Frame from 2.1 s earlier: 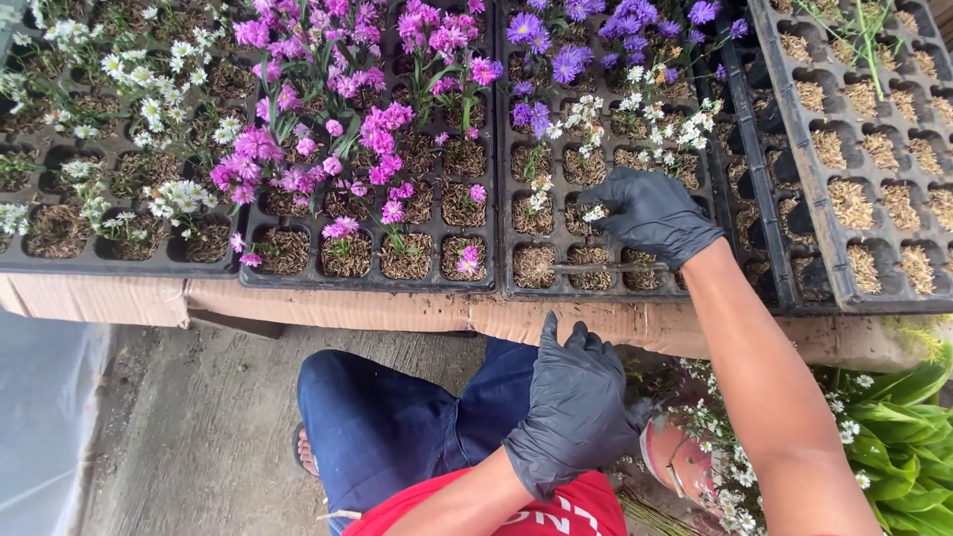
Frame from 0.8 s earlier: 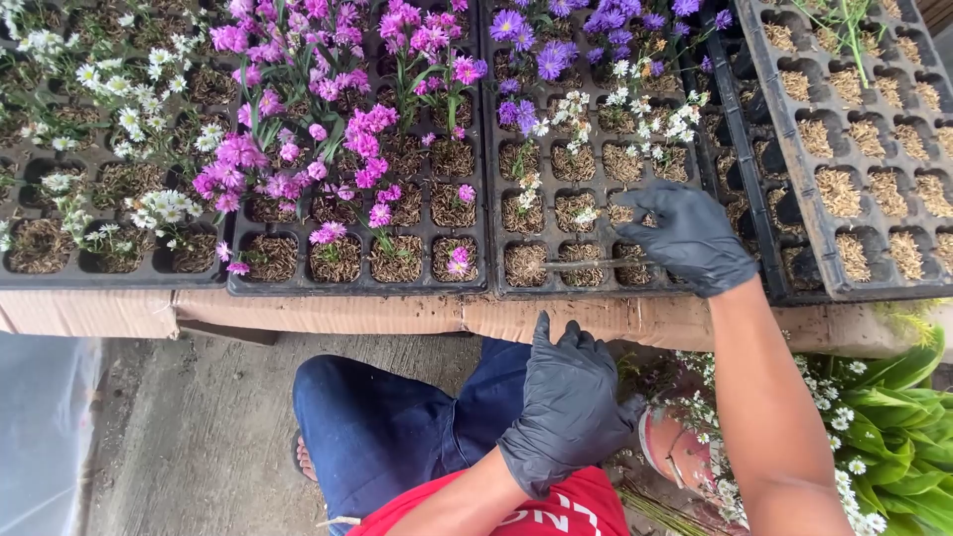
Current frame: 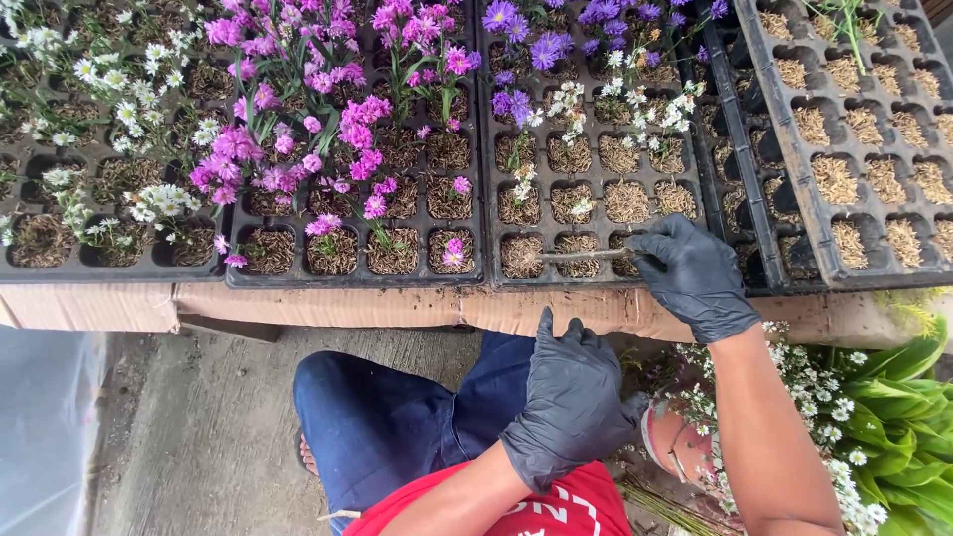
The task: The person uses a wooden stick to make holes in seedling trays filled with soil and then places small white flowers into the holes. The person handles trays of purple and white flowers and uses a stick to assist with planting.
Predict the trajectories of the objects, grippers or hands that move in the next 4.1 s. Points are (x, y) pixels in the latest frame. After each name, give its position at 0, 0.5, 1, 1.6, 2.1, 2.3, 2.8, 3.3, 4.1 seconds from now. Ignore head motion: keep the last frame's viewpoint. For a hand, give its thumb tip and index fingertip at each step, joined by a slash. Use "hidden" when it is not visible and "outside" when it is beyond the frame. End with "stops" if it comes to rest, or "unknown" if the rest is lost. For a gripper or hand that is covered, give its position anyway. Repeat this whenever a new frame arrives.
wooden stick: (614, 253) (618, 250) (619, 262) (793, 203) (829, 124) (842, 127) (859, 155) stops
left hand: (647, 408)/(603, 342) (646, 407)/(602, 345) (665, 409)/(606, 353) (715, 446)/(673, 387) (738, 442)/(693, 366) (729, 445)/(706, 372) (882, 393)/(898, 370) (945, 265)/outside (901, 264)/(931, 195)
right hand: (634, 260)/(630, 240) (637, 260)/(633, 239) (635, 267)/(639, 246) (826, 254)/(849, 240) (853, 163)/(865, 152) (855, 167)/(875, 149) outside outside (926, 266)/(922, 247)

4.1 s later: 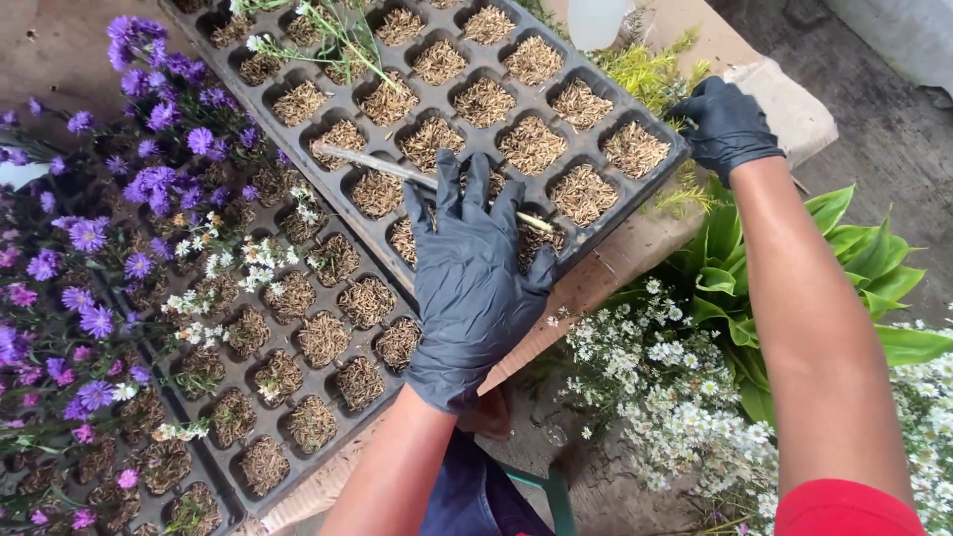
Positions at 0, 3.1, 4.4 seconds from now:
wooden stick: (432, 183) (432, 183) (414, 49)
white daisy sprig with green stem: hidden (287, 229) (141, 292)
left hand: (546, 254)/(521, 174) (307, 326)/(308, 299) (242, 364)/(230, 342)

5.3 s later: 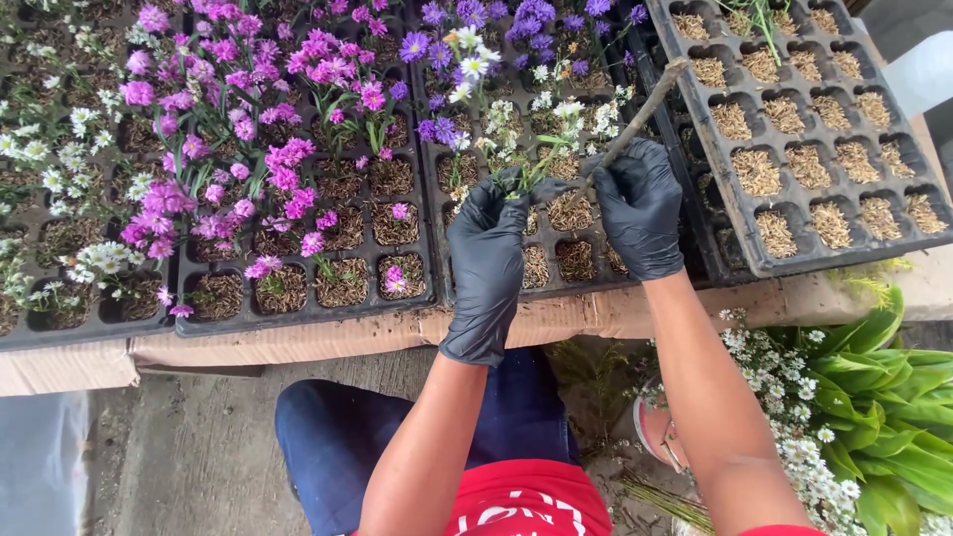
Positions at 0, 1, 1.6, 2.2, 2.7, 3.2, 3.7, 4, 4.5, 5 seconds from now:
wooden stick: (633, 128) (624, 148) (612, 155) (608, 145) (628, 138) (831, 77) (833, 120) (816, 146) stops
white daisy sprig with green stem: (479, 92) (489, 94) (461, 99) (457, 90) (467, 91) (464, 93) (463, 94) (493, 98) (626, 121) (637, 156)
left hand: (526, 189)/(517, 175) (518, 191)/(508, 176) (503, 202)/(495, 182) (501, 203)/(490, 183) (510, 200)/(503, 184) (514, 203)/(507, 186) (519, 203)/(513, 180) (536, 203)/(526, 186) (552, 203)/(541, 180) (541, 222)/(525, 195)
right hand: (591, 165)/(604, 153) (583, 179)/(590, 153) (643, 104)/(631, 91) (631, 88)/(631, 76) (667, 70)/(649, 68) (924, 119)/(896, 69) (761, 147)/(755, 115) (556, 230)/(573, 214) (548, 215)/(568, 203) (588, 192)/(605, 189)

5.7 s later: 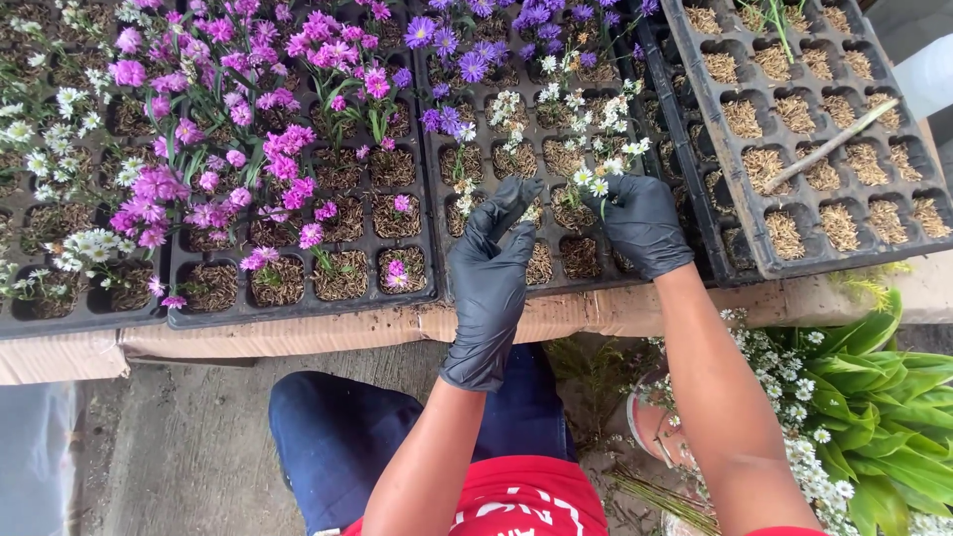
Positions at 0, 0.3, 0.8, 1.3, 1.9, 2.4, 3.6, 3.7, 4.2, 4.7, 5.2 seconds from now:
wooden stick: (829, 146) (829, 146) (829, 146) (829, 146) (829, 146) (829, 146) (829, 146) (829, 146) (946, 118) (696, 202) (745, 226)
white daisy sprig with green stem: (594, 182) (570, 191) (551, 206) (541, 183) (546, 171) stops
left hand: (542, 223)/(525, 193) (539, 226)/(521, 194) (531, 223)/(515, 193) (527, 229)/(497, 194) (527, 231)/(492, 199) (527, 227)/(492, 194) (534, 265)/(512, 219) (542, 264)/(521, 218) (542, 275)/(521, 225) (553, 265)/(514, 226) (560, 272)/(525, 229)
right hand: (585, 192)/(586, 193) (583, 202)/(581, 190) (579, 212)/(579, 203) (571, 210)/(573, 202) (600, 222)/(590, 204) (589, 247)/(567, 227) (798, 170)/(786, 151) (845, 132)/(839, 132) (919, 118)/(916, 110) (669, 191)/(675, 189) (688, 214)/(700, 203)

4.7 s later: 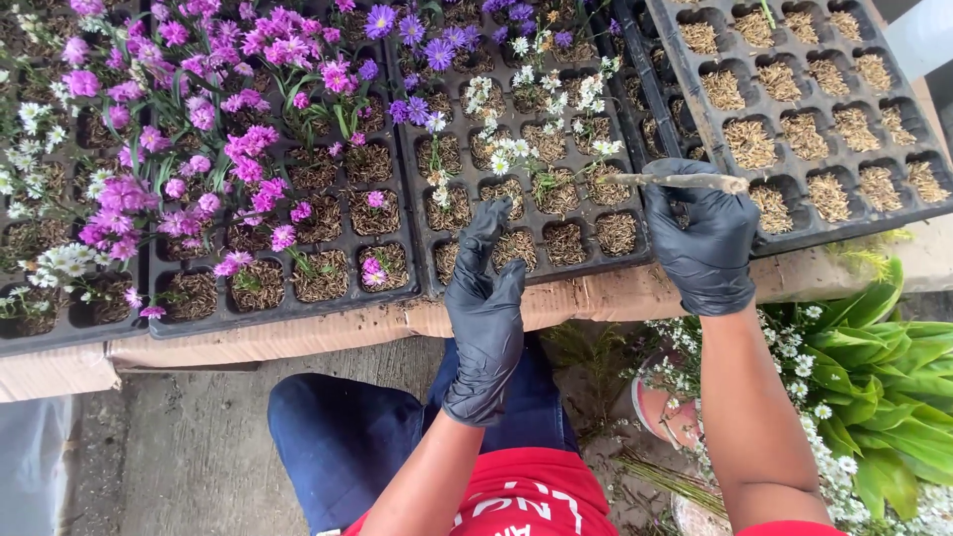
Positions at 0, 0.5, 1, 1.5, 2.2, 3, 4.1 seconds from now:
wooden stick: (677, 180) (728, 203) (615, 223) (606, 212) (723, 275) (704, 111) (660, 128)
left hand: (535, 253)/(493, 215) (543, 260)/(505, 218) (537, 252)/(515, 225) (540, 260)/(508, 219) (521, 265)/(497, 223) (545, 268)/(498, 223) (545, 272)/(515, 230)
right hand: (650, 170)/(655, 168) (671, 193)/(682, 181) (603, 212)/(609, 208) (604, 203)/(608, 208) (653, 264)/(642, 245) (661, 119)/(665, 116) (624, 135)/(639, 136)

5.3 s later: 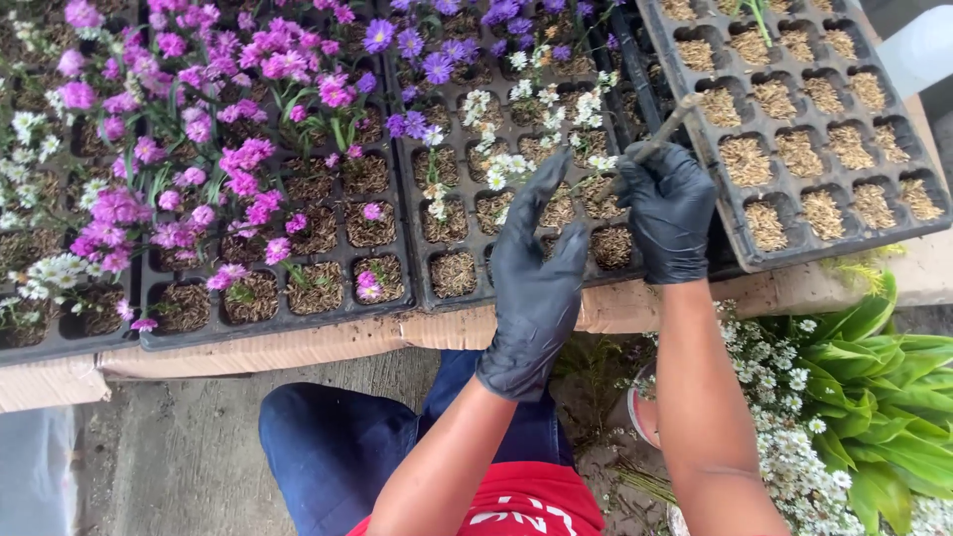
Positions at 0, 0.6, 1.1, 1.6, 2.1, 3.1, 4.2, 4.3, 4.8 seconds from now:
wooden stick: (652, 143) hidden hidden hidden (712, 104) (771, 141) (787, 140) stops
left hand: (592, 230)/(560, 164) (690, 107)/(716, 77) (662, 144)/(736, 77) (668, 143)/(731, 77) (741, 115)/outside (636, 159)/(625, 64) (669, 269)/(664, 219) (679, 286)/(676, 246) (682, 344)/(682, 323)
right hand: (624, 158)/(635, 151) (624, 174)/(630, 196) (612, 175)/(619, 185) (609, 162)/(620, 153) (667, 153)/(663, 153) (857, 115)/(835, 92) outside (944, 238)/(947, 229) (892, 210)/(892, 180)

